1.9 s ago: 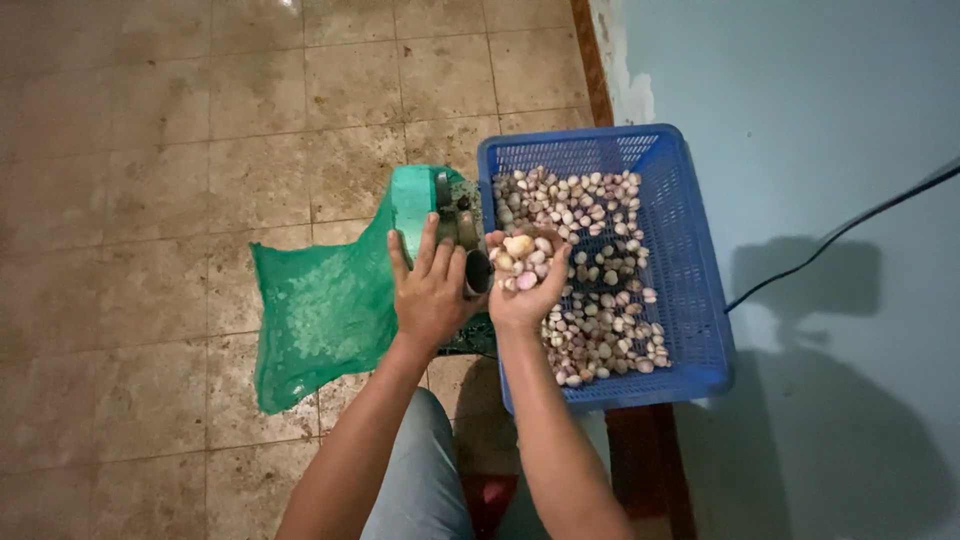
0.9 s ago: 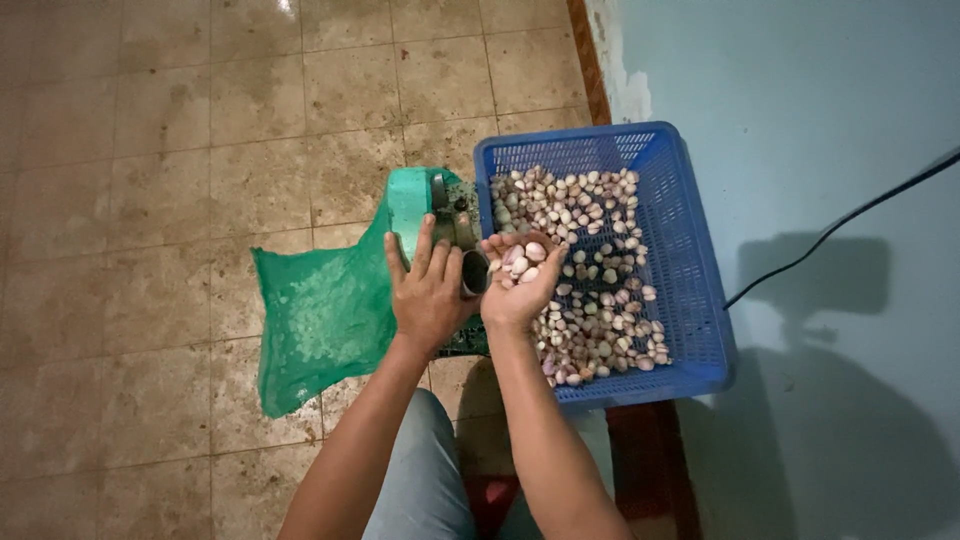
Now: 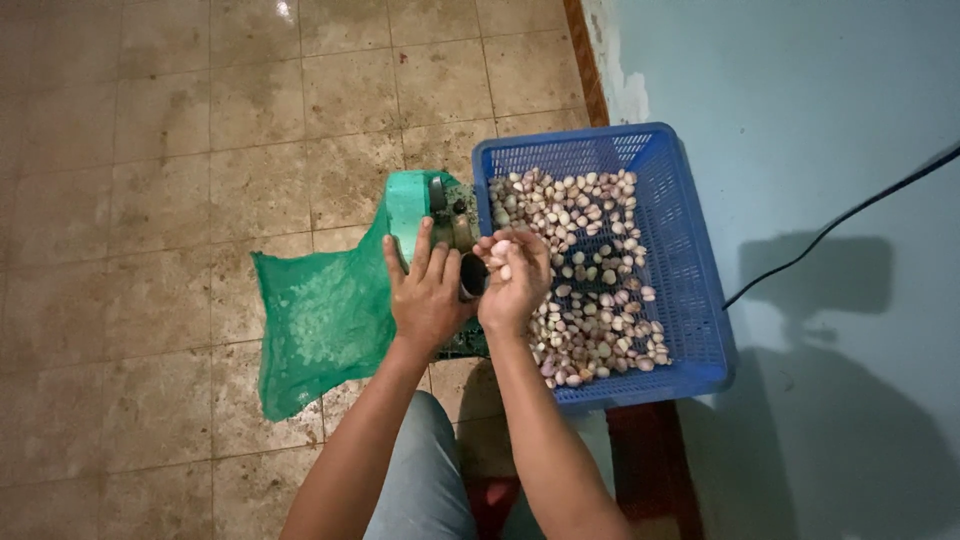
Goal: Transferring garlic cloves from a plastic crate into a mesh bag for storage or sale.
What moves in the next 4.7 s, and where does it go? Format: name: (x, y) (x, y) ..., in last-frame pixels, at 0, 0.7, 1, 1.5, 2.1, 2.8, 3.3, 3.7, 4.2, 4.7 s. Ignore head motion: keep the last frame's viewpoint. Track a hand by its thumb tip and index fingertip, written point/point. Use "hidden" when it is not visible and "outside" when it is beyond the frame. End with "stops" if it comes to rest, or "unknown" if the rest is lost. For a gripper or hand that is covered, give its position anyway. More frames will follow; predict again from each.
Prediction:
handful of garlic cloves: hidden hidden hidden hidden hidden (561, 334) (582, 301) (525, 257) (521, 263) (516, 265)
left hand: (480, 265)/(454, 250) (484, 270)/(455, 250) (482, 267)/(456, 250) (489, 278)/(458, 251) stops
right hand: (515, 241)/(518, 235) (497, 245)/(504, 226) (516, 244)/(498, 228) (563, 253)/(580, 238) (550, 333)/(588, 315) (559, 306)/(557, 296) (617, 277)/(587, 271) (575, 239)/(546, 223) (571, 249)/(543, 242) (574, 239)/(537, 235)

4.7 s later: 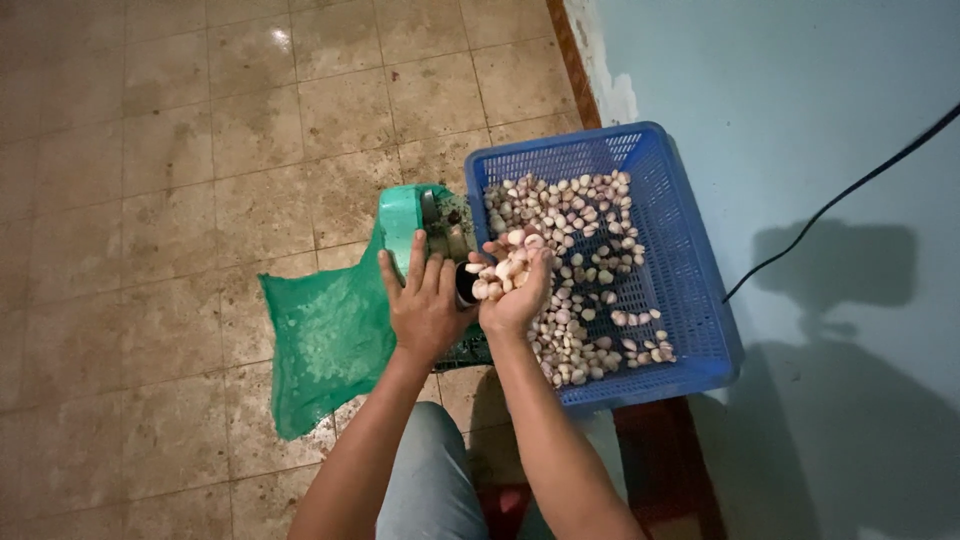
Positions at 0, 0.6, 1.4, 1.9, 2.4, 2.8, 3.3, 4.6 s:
handful of garlic cloves: (506, 267) (500, 266) (509, 258) (506, 256) (505, 259) (504, 247) (498, 245) hidden
right hand: (561, 238)/(524, 237) (551, 240)/(524, 238) (545, 253)/(522, 246) (540, 250)/(511, 245) (527, 249)/(505, 242) (521, 243)/(508, 232) (516, 247)/(489, 262) (521, 338)/(535, 318)

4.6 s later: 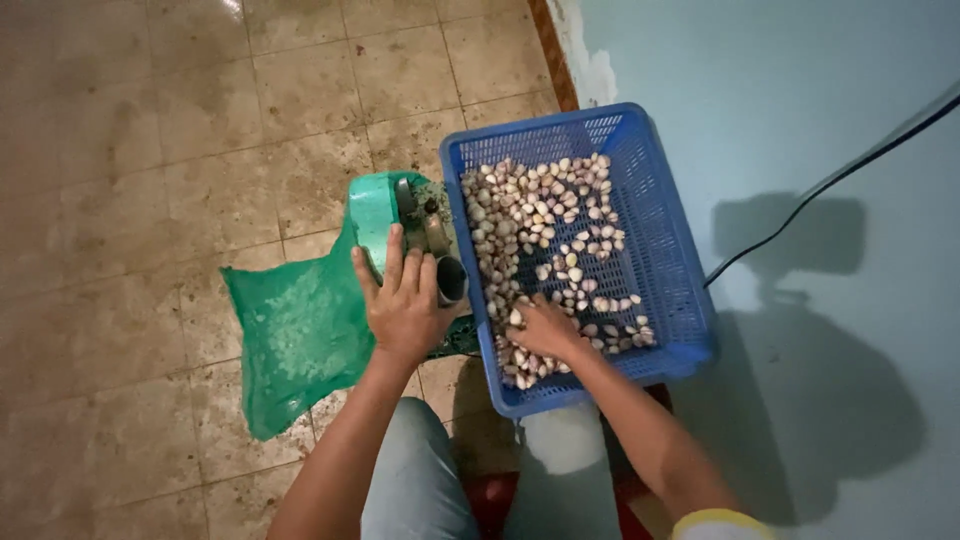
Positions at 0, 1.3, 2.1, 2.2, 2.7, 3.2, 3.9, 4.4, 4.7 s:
handful of garlic cloves: (521, 315) (487, 252) (491, 253) (490, 255) (483, 260) (488, 249) (489, 243) (493, 253) (473, 254)
left hand: (467, 278)/(429, 253) (462, 278)/(428, 259) (468, 277)/(430, 255) (469, 278)/(430, 255) (463, 274)/(431, 256) (461, 275)/(430, 257) (454, 286)/(431, 263) (429, 276)/(425, 268) (436, 274)/(429, 266)
right hand: (505, 331)/(519, 309) (533, 221)/(503, 235) (530, 238)/(502, 216) (534, 238)/(503, 219) (528, 228)/(484, 221) (520, 242)/(492, 224) (504, 241)/(497, 230) (507, 238)/(496, 230) (436, 251)/(457, 242)

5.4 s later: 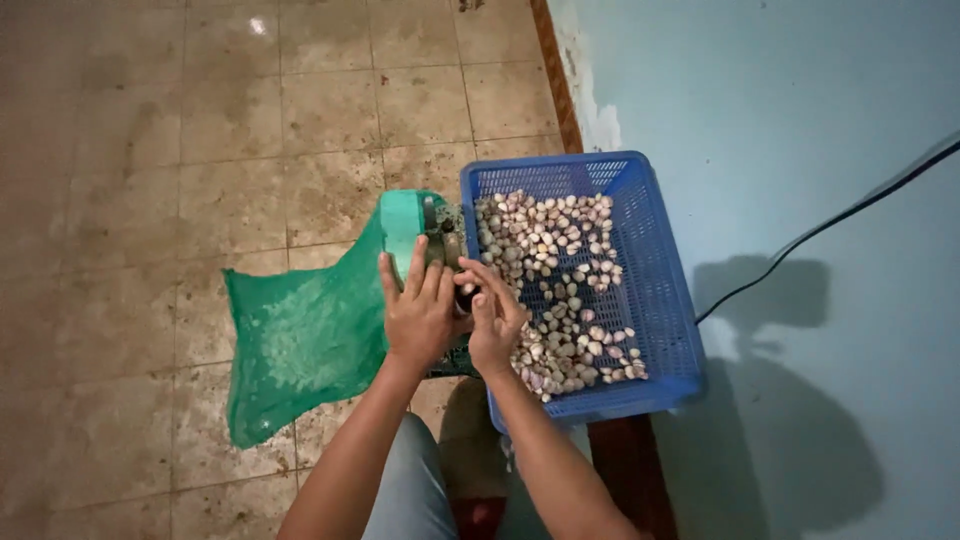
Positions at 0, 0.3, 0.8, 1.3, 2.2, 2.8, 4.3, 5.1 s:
handful of garlic cloves: hidden hidden hidden hidden (553, 331) (521, 292) (503, 276) (494, 283)
left hand: (476, 289)/(449, 266) (480, 293)/(450, 264) (482, 300)/(451, 264) (480, 297)/(451, 265) (484, 304)/(451, 273) (499, 310)/(488, 267) (418, 240)/(430, 244) (411, 238)/(422, 237)
right hand: (480, 288)/(469, 260) (509, 261)/(506, 234) (505, 238)/(519, 204) (504, 332)/(520, 338) (578, 303)/(560, 296) (545, 261)/(531, 258) (543, 258)/(524, 243) (520, 260)/(509, 260)

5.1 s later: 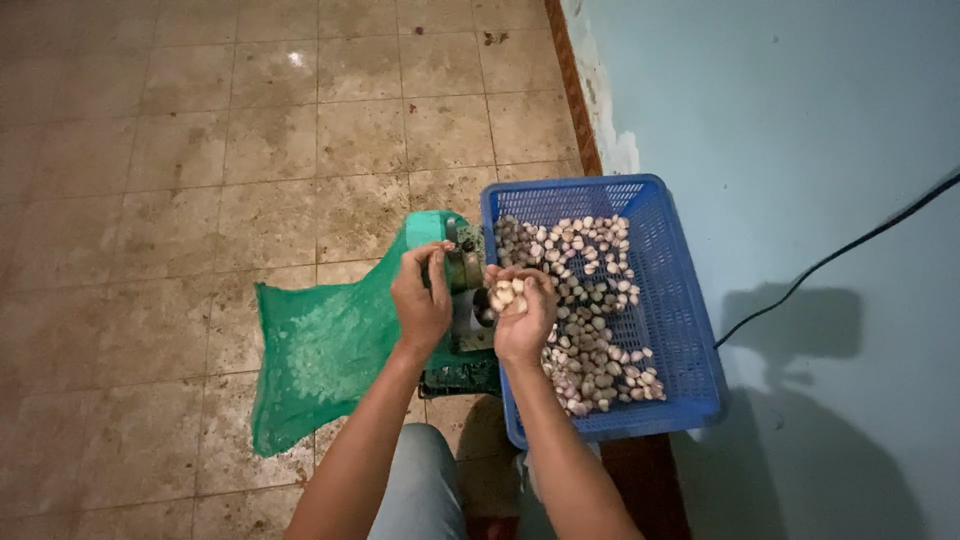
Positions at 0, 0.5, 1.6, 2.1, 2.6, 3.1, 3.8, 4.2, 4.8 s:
handful of garlic cloves: hidden hidden hidden hidden (540, 363) (560, 362) (527, 283) (515, 292) (526, 288)
left hand: (430, 250)/(440, 250) (433, 250)/(442, 250) (214, 440)/(178, 419) (342, 360)/(321, 332) (499, 323)/(482, 279) (501, 319)/(477, 282) (495, 322)/(472, 285) (491, 327)/(469, 289) (485, 329)/(466, 293)
right hand: (533, 276)/(522, 275) (528, 289)/(503, 260) (448, 315)/(456, 279) (560, 347)/(593, 318) (531, 376)/(550, 353) (566, 335)/(567, 344) (565, 261)/(549, 252) (555, 275)/(527, 274) (523, 283)/(526, 265)

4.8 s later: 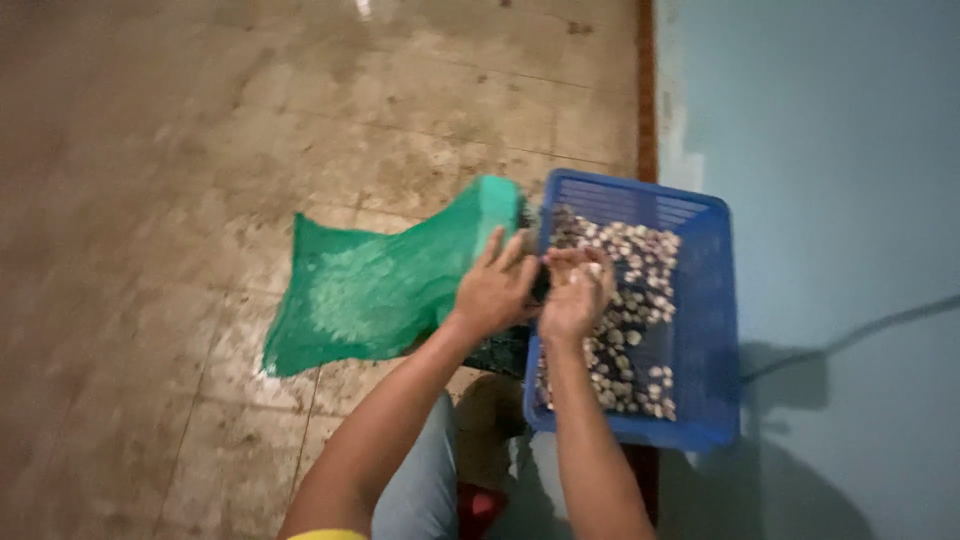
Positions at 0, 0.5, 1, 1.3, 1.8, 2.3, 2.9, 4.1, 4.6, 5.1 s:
handful of garlic cloves: hidden hidden hidden hidden (573, 359) (604, 346) (614, 312) (567, 272) stops
left hand: (535, 304)/(528, 264) (537, 306)/(524, 272) (538, 280)/(530, 269) (531, 273)/(531, 257) (535, 297)/(529, 251) (532, 292)/(529, 251) (531, 285)/(527, 249) (543, 285)/(528, 250) (544, 285)/(530, 249) (534, 301)/(524, 256)
right hand: (588, 266)/(593, 250) (614, 270)/(588, 260) (560, 335)/(569, 340) (556, 360)/(561, 346) (560, 373)/(561, 358) (637, 325)/(615, 322) (645, 297)/(629, 291) (612, 263)/(589, 261) (610, 259)/(587, 259) (613, 266)/(581, 280)

